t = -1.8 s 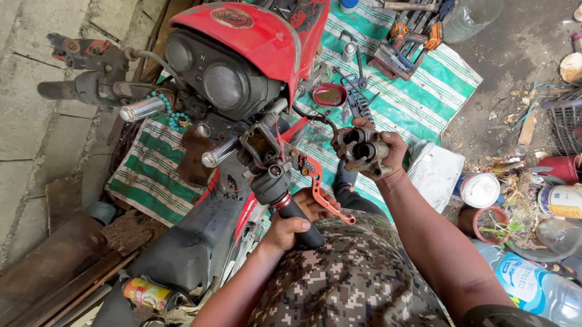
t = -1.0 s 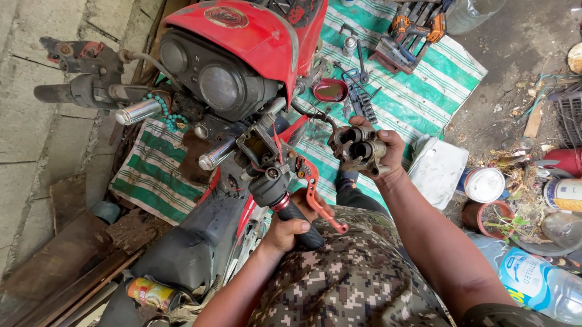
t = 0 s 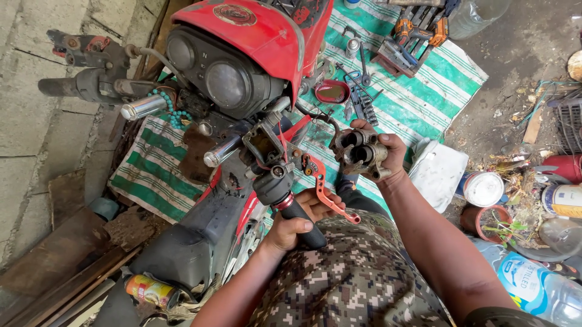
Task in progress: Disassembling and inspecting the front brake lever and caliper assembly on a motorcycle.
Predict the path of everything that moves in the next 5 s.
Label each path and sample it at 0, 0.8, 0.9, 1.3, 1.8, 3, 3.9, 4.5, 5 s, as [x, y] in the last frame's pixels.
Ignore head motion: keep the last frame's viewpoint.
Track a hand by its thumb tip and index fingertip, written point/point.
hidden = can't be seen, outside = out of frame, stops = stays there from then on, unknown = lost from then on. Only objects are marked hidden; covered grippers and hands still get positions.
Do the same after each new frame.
red brake lever: [322, 194] [323, 193] [322, 193] [307, 201] [317, 196] [308, 199] [316, 198] [324, 192] [314, 198]
left hand: [312, 227]/[329, 195] [310, 230]/[331, 191] [310, 230]/[330, 194] [313, 227]/[314, 206] [311, 229]/[325, 199] [315, 224]/[323, 201] [310, 226]/[328, 184] [311, 228]/[326, 177] [313, 227]/[326, 184]

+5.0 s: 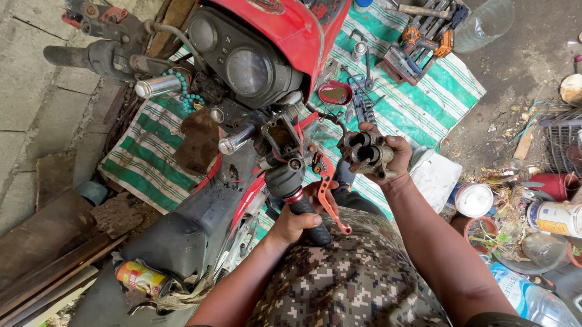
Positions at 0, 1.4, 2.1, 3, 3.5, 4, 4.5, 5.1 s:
red brake lever: [323, 194] [318, 196] [327, 194] [325, 196] [334, 189] [323, 199] [332, 196] [321, 201]

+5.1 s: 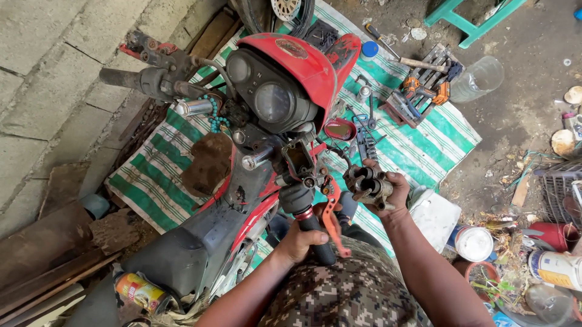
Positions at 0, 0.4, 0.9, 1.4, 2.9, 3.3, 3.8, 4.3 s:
black brake reservoir cap: hidden hidden hidden hidden [240, 118] [221, 142] [166, 262] [161, 262]
left hand: [326, 240]/[339, 206] [336, 238]/[339, 208] [329, 242]/[339, 202] [333, 238]/[337, 208] [239, 131]/[231, 102] [233, 158]/[209, 128] [175, 268]/[151, 256] [285, 242]/[297, 222]
right hand: [389, 175]/[365, 158] [390, 176]/[364, 160] [391, 176]/[365, 159] [392, 175]/[364, 157] [385, 174]/[358, 161] [382, 174]/[355, 162] [370, 173]/[350, 165] [377, 174]/[354, 167]

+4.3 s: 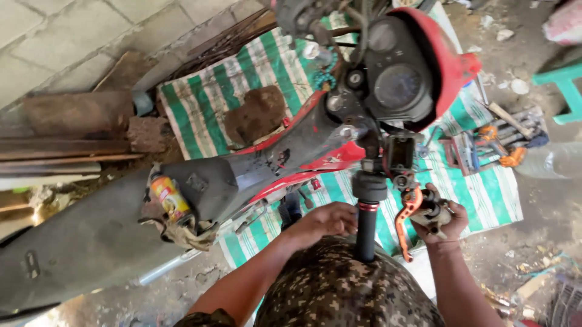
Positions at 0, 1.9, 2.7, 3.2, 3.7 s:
metal brake caliper: [431, 209] [419, 196] [449, 211] [452, 214] [462, 205]
red brake lever: [401, 220] hidden [453, 202] [482, 177] [511, 153]
motorcycle handlebar with black grip: [367, 214] [349, 230] [414, 202] [440, 181] [467, 161]
left hand: [340, 222]/[351, 208] [367, 240]/[359, 227] [431, 223]/[427, 217] [464, 202]/[462, 198] [492, 178]/[491, 175]
right hand: [451, 202]/[427, 185] [438, 187]/[415, 179] [471, 202]/[444, 188] [471, 201]/[451, 186] [486, 198]/[462, 180]

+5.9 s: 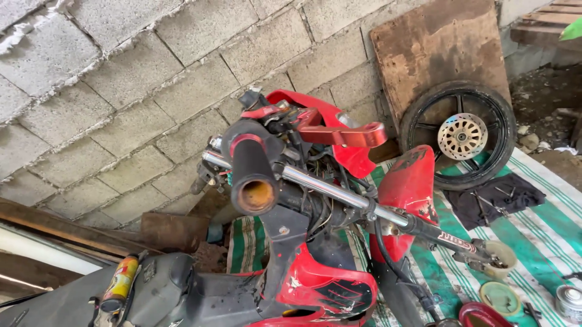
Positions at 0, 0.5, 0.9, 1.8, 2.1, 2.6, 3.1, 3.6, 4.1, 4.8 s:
metal brake caliper: outside outside [490, 325] outside [394, 310] [393, 310] [395, 322] outside outside [362, 325]
red brake lever: [332, 135] [332, 135] [332, 135] [309, 143] [302, 150] [295, 161] [280, 164] [290, 132] [296, 174] [316, 162]
motorcycle handlebar with black grip: [250, 162] [250, 162] [250, 162] [242, 174] [246, 169] [252, 172] [250, 169] [230, 153] [256, 180] [259, 181]

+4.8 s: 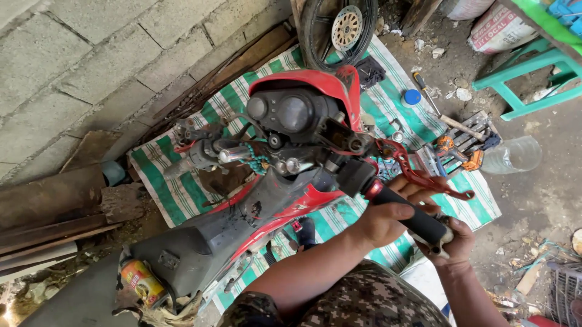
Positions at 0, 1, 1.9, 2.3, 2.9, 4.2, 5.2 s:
metal brake caliper: [436, 236] hidden hidden hidden hidden hidden [429, 199]
red brake lever: [418, 178] [425, 181] [428, 180] [418, 197] [426, 177] [419, 199] [395, 185]
motorcycle handlebar with black grip: [382, 195] [389, 197] [393, 198] [391, 198] [391, 193] [393, 202] [373, 192]
left hand: [414, 212]/[427, 172] [415, 210]/[423, 187] [419, 211]/[434, 183] [421, 209]/[427, 198] [417, 208]/[437, 174] [420, 215]/[431, 199] [407, 210]/[405, 185]
right hand: [450, 219]/[441, 220] [447, 216]/[441, 205] [455, 216]/[446, 205] [432, 208]/[428, 215] [444, 222]/[450, 188] [451, 209]/[431, 187] [456, 194]/[435, 168]

